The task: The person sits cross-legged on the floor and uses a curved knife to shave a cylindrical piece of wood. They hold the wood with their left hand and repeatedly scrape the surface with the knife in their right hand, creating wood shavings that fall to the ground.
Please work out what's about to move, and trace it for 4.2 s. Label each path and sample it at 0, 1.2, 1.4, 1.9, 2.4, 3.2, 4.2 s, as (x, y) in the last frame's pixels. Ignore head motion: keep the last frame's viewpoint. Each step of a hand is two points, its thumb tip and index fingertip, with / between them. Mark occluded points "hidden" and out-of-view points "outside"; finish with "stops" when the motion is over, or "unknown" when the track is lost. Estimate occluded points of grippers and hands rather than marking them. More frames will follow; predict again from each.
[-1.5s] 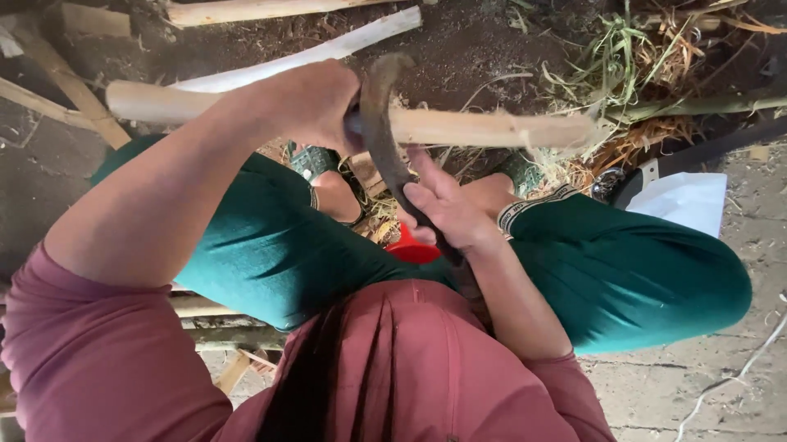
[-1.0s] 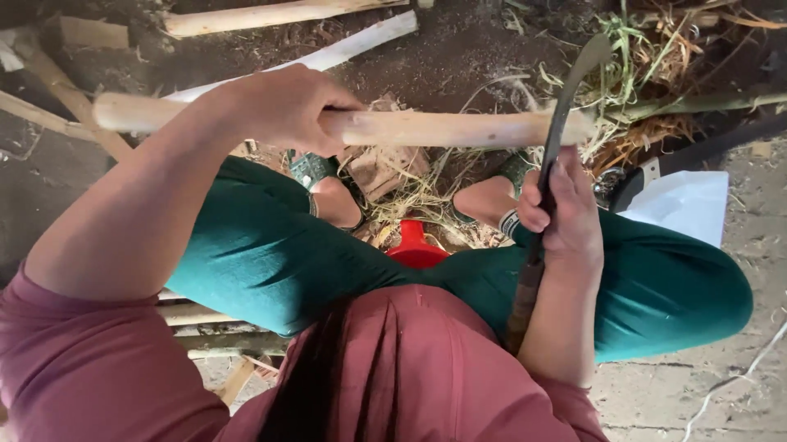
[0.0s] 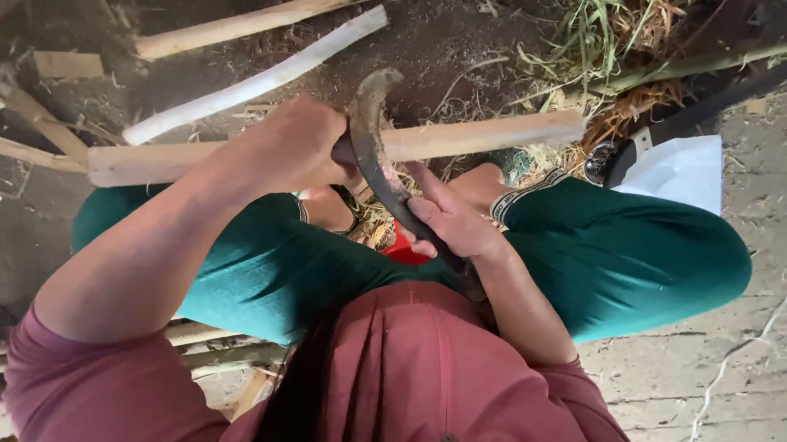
peeled cylindrical wooden stick: (338, 150) (299, 128) (335, 129) (314, 131) (308, 126) (327, 118) (289, 114)
curved knife with long handle: (400, 206) (509, 196) (399, 207) (451, 205) (485, 201) (454, 211) (512, 187)
left hand: (351, 180)/(333, 162) (319, 150)/(316, 135) (332, 171)/(341, 118) (318, 146)/(334, 98) (300, 158)/(311, 117) (305, 152)/(324, 105) (300, 134)/(315, 108)
right hand: (411, 199)/(402, 146) (514, 156)/(493, 135) (413, 200)/(408, 142) (482, 177)/(471, 156) (500, 184)/(478, 124) (463, 199)/(426, 169) (506, 155)/(474, 142)

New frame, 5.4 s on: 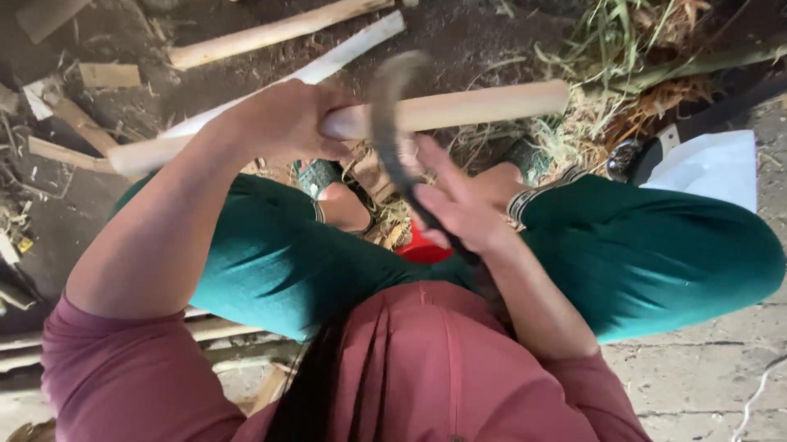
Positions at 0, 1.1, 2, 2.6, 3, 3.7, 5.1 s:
peeled cylindrical wooden stick: (341, 123) (326, 119) (318, 125) (291, 133) (298, 113) (301, 140) (302, 143)
curved knife with long handle: (421, 205) (517, 187) (407, 201) (506, 182) (580, 170) (487, 185) (454, 192)
left hand: (346, 160)/(355, 123) (345, 149)/(360, 107) (355, 142)/(362, 107) (313, 156)/(332, 119) (294, 142)/(307, 115) (338, 146)/(362, 118) (357, 161)/(344, 156)
right hand: (419, 194)/(411, 142) (502, 139)/(496, 182) (402, 183)/(392, 133) (499, 136)/(511, 91) (584, 124)/(584, 82) (472, 147)/(465, 156) (444, 172)/(432, 137)

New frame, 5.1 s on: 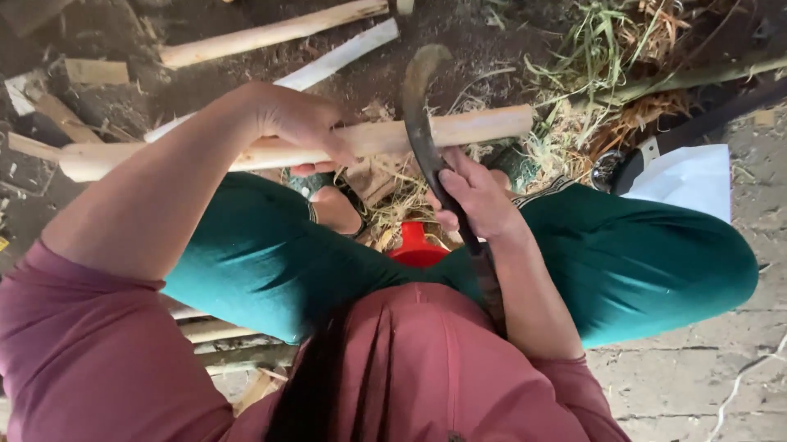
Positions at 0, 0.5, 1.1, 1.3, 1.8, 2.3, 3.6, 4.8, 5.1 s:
peeled cylindrical wooden stick: (299, 147) (289, 145) (281, 145) (287, 141) (334, 133) (339, 132) (264, 103) outside (515, 22)
curved knife with long handle: (448, 199) (525, 188) (454, 193) (526, 197) (402, 208) (414, 207) (565, 209) (475, 234) (475, 234)
left hand: (354, 167)/(340, 162) (339, 165)/(327, 167) (340, 167)/(340, 137) (327, 159)/(330, 133) (348, 166)/(352, 141) (368, 158)/(378, 137) (300, 124)/(325, 92) (496, 40)/(501, 14) (534, 58)/(546, 8)
right hand: (438, 180)/(427, 145) (518, 144)/(516, 132) (445, 178)/(441, 132) (527, 149)/(523, 117) (399, 193)/(398, 142) (415, 190)/(404, 150) (598, 152)/(566, 150) (558, 78)/(584, 34) (560, 37)/outside

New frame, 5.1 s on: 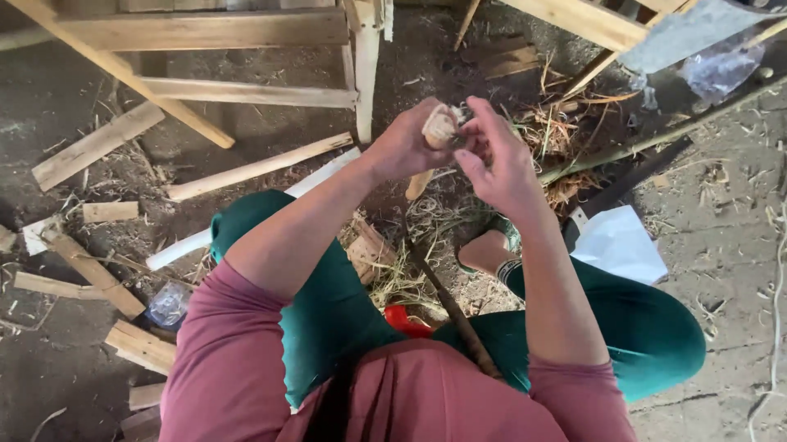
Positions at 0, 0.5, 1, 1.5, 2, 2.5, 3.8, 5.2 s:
peeled cylindrical wooden stick: (432, 141) (435, 162) (418, 189) (390, 162) (384, 184) (404, 188) (394, 185) (396, 173)
curved knife with long handle: (443, 295) (443, 295) (463, 308) (466, 307) (517, 290) (467, 236) (443, 240) (452, 233)
left hand: (452, 161)/(451, 131) (442, 179)/(459, 149) (431, 157)/(434, 162) (330, 113)/(335, 132) (359, 157)/(352, 161) (369, 192)/(363, 192) (335, 167)/(342, 178) (357, 161)/(341, 163)
right hand: (460, 148)/(474, 100) (557, 123)/(548, 121) (431, 252)/(439, 234) (426, 286)/(423, 268) (456, 255)/(445, 226) (407, 256)/(423, 205) (408, 254)/(399, 240) (413, 242)/(406, 231)

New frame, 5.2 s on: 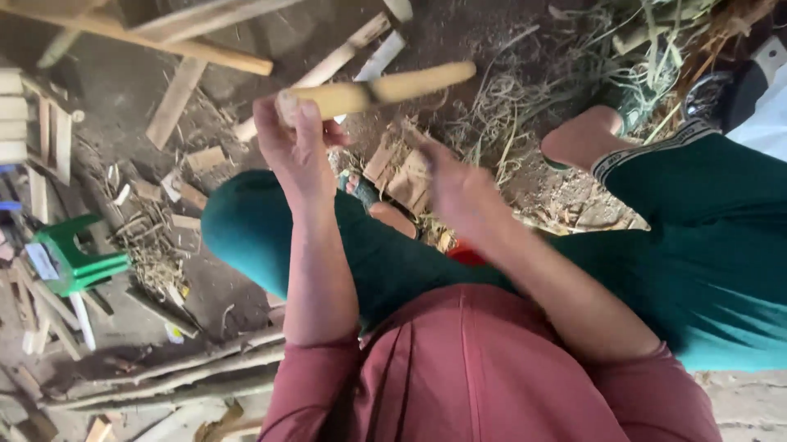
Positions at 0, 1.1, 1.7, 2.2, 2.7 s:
curved knife with long handle: (443, 178) (472, 165) (458, 173) (448, 172) (410, 182)
left hand: (304, 96)/(301, 98) (290, 108)/(260, 82) (312, 122)/(276, 100) (307, 98)/(271, 97) (285, 98)/(269, 72)
right hand: (434, 173)/(432, 155) (440, 163)/(447, 133) (446, 185)/(447, 150) (440, 168)/(440, 138) (392, 204)/(409, 149)

